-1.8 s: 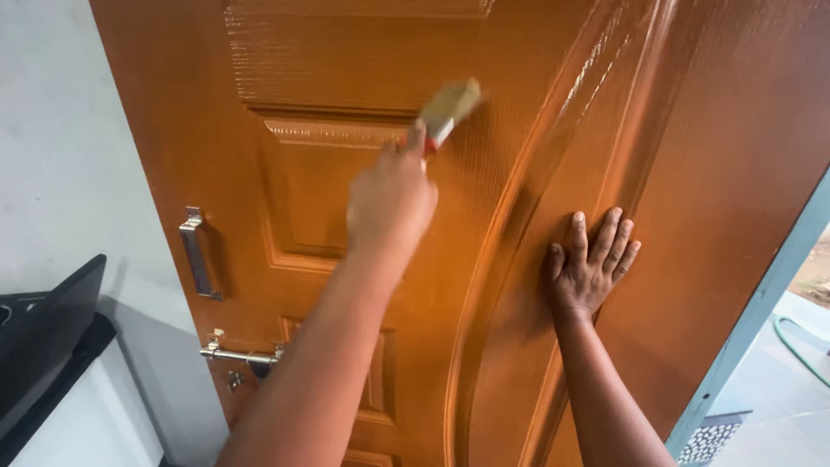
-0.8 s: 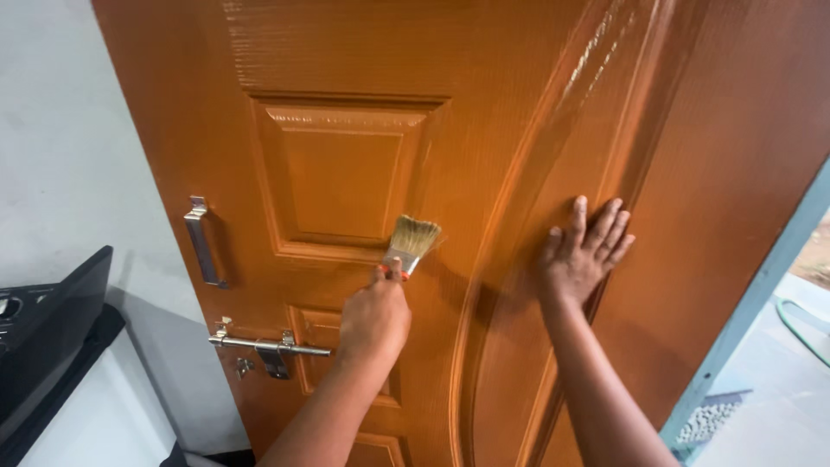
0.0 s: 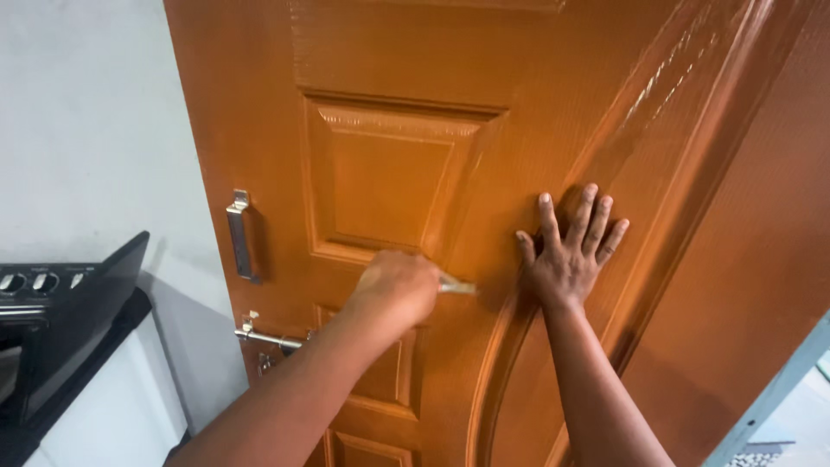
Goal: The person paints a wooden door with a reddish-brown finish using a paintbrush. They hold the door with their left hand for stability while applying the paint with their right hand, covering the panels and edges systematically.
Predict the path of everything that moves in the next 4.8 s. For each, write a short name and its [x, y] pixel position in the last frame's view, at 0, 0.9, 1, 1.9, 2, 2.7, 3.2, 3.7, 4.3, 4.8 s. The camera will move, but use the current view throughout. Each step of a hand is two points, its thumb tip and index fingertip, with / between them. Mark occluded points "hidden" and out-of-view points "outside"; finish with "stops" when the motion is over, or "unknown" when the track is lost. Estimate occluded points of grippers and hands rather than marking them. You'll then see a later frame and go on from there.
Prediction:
paintbrush with red handle: [444, 284] [428, 262] [418, 285] [344, 147] [312, 142] [426, 166] [332, 144] [315, 220] [344, 236] [345, 172]
left hand: [421, 292]/[407, 300] [403, 281]/[410, 259] [396, 295]/[396, 288] [324, 156]/[342, 160] [294, 153]/[310, 152] [410, 195]/[407, 173] [328, 183]/[325, 179] [311, 248]/[306, 236] [315, 239]/[315, 242] [320, 199]/[331, 163]
right hand: [518, 234]/[544, 196] [520, 234]/[548, 200] [522, 234]/[548, 201] [524, 237]/[550, 205] [525, 237]/[551, 205] [533, 235]/[558, 204] stops

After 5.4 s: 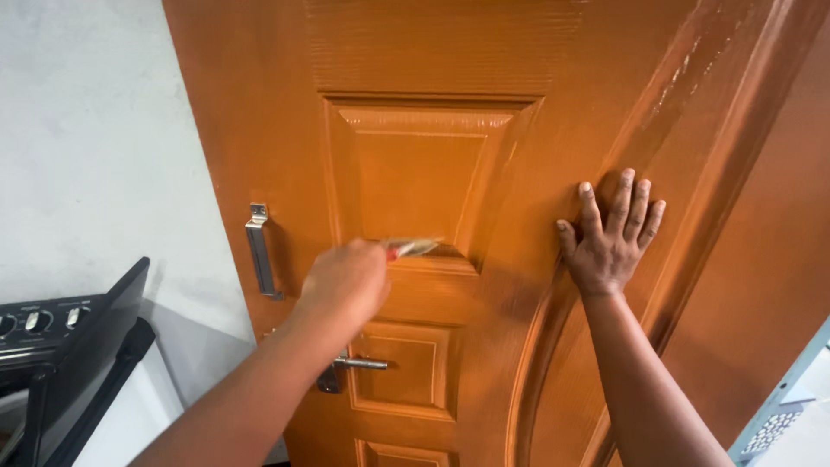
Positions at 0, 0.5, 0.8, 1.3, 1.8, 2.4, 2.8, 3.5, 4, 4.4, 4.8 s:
paintbrush with red handle: [393, 252] [410, 172] [421, 250] [464, 205] [462, 222] [370, 281] [320, 283] [419, 312] [487, 355] [414, 334] [310, 334]
left hand: [376, 272]/[376, 264] [393, 210]/[398, 167] [402, 281]/[406, 255] [441, 219]/[434, 217] [439, 256]/[449, 219] [351, 314]/[363, 280] [309, 310]/[313, 285] [425, 338]/[421, 329] [472, 374]/[478, 357] [409, 353]/[406, 337] [314, 348]/[308, 335]

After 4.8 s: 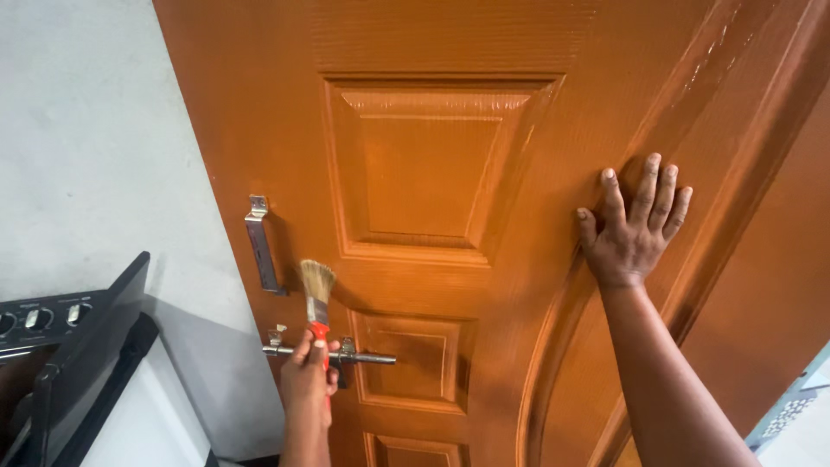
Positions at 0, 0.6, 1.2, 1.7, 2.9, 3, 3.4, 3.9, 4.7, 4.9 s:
paintbrush with red handle: [318, 324] [462, 353] [333, 341] [425, 350] [476, 435] [478, 437] [414, 403] [316, 306] [284, 88] [284, 109]
left hand: [323, 339]/[316, 325] [456, 371]/[457, 362] [335, 353]/[329, 343] [422, 375]/[421, 363] [472, 448]/[478, 422] [466, 440]/[477, 416] [428, 418]/[429, 384] [316, 315]/[314, 308] [285, 100]/[284, 83] [285, 129]/[285, 108]
right hand: [581, 201]/[604, 170] [578, 204]/[602, 172] [583, 205]/[606, 172] [582, 202]/[606, 171] [483, 430]/[478, 412] [484, 425]/[480, 408] [427, 421]/[424, 397] [400, 281]/[398, 254] [404, 261]/[396, 234] [405, 261]/[397, 234]

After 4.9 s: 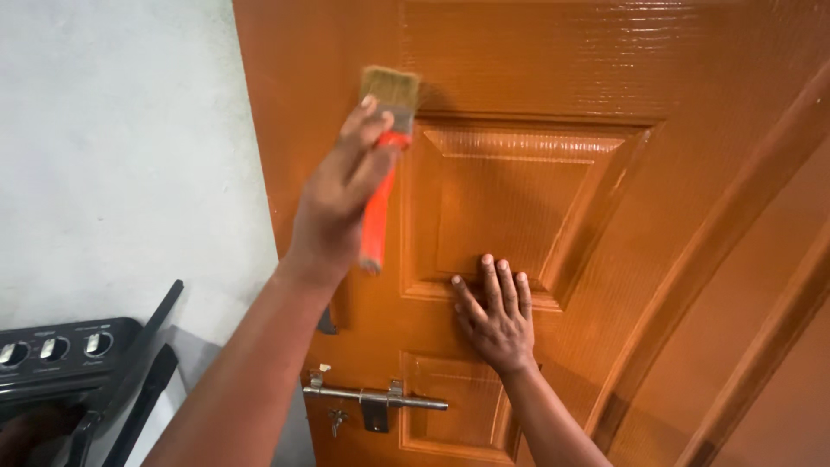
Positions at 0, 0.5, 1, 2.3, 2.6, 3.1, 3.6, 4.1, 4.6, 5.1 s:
paintbrush with red handle: [388, 149] [378, 319] [353, 307] [348, 324] [322, 319] [279, 264] [211, 88] [252, 212] [248, 276] [276, 302]
left hand: [381, 169]/[394, 149] [372, 330]/[382, 320] [353, 310]/[360, 309] [341, 341]/[353, 322] [313, 336]/[321, 314] [278, 274]/[279, 268] [227, 99]/[202, 92] [256, 219]/[250, 210] [248, 284]/[244, 277] [271, 305]/[275, 298]

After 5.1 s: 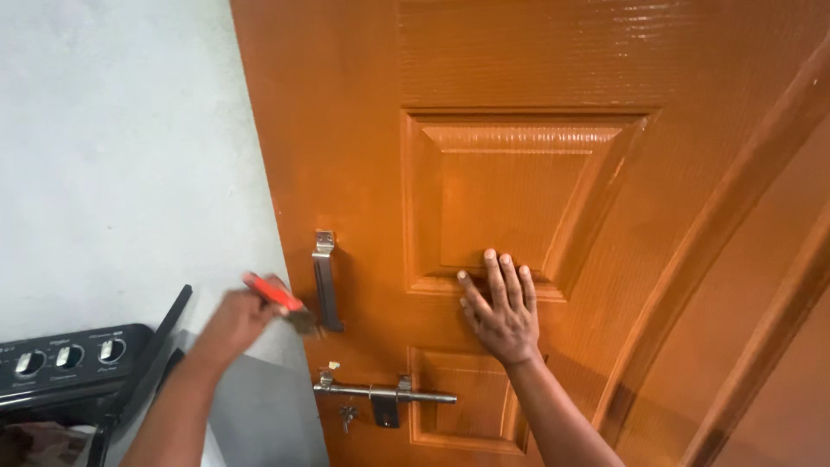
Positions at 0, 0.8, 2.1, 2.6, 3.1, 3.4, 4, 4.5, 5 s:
paintbrush with red handle: [288, 302] [256, 171] [289, 140] [345, 305] [361, 346] [359, 328] [349, 328] [305, 353] [302, 371]
left hand: [284, 305]/[287, 298] [252, 176]/[253, 155] [296, 148]/[282, 142] [346, 319]/[348, 304] [363, 351]/[356, 339] [359, 340]/[354, 324] [356, 341]/[342, 330] [314, 362]/[309, 349] [301, 376]/[299, 368]

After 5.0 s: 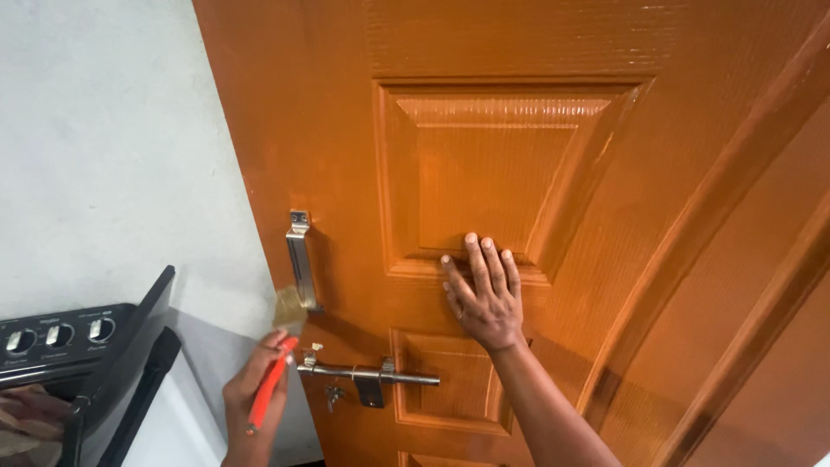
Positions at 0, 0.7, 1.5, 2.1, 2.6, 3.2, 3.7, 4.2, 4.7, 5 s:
paintbrush with red handle: [283, 350] [297, 329] [351, 399] [348, 258] [404, 371] [381, 405] [407, 429] [421, 396] [486, 305] [595, 325]
left hand: [282, 355]/[279, 348] [299, 333]/[294, 325] [345, 406]/[351, 388] [345, 268]/[349, 260] [400, 383]/[404, 369] [384, 416]/[384, 407] [412, 425]/[407, 423] [399, 425]/[396, 388] [403, 293]/[404, 267] [412, 286]/[404, 246]
right hand: [450, 279]/[446, 256] [449, 282]/[446, 257] [449, 282]/[446, 257] [450, 283]/[449, 257] [451, 283]/[448, 259] [420, 402]/[402, 362] [398, 432]/[398, 403] [410, 399]/[410, 378] [474, 311]/[483, 302] [578, 324]/[594, 318]

